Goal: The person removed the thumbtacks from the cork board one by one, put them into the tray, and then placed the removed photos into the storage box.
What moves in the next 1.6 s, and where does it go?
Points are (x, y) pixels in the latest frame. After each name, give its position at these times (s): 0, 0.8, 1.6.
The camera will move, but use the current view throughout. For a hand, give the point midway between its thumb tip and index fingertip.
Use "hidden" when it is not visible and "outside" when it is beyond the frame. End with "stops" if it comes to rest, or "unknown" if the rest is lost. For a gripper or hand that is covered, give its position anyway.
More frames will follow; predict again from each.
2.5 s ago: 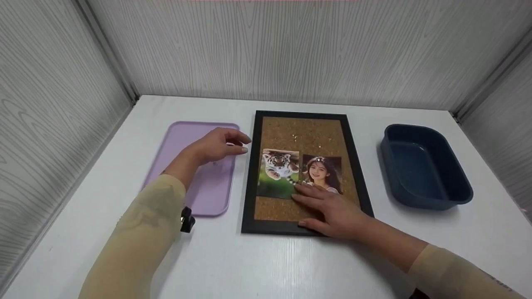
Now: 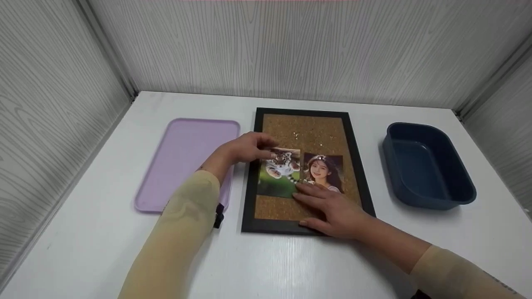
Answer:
left hand: (273, 146) (273, 145) (279, 135)

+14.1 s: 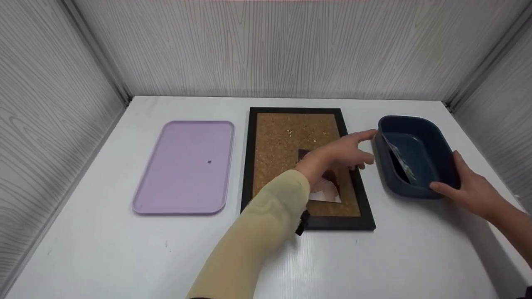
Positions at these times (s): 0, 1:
left hand: (372, 142) (316, 122)

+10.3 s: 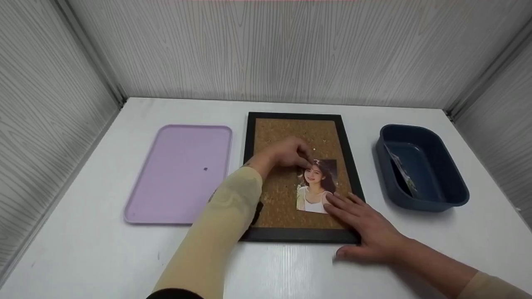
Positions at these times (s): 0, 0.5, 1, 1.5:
left hand: (307, 161) (308, 162) (306, 154) (300, 150)

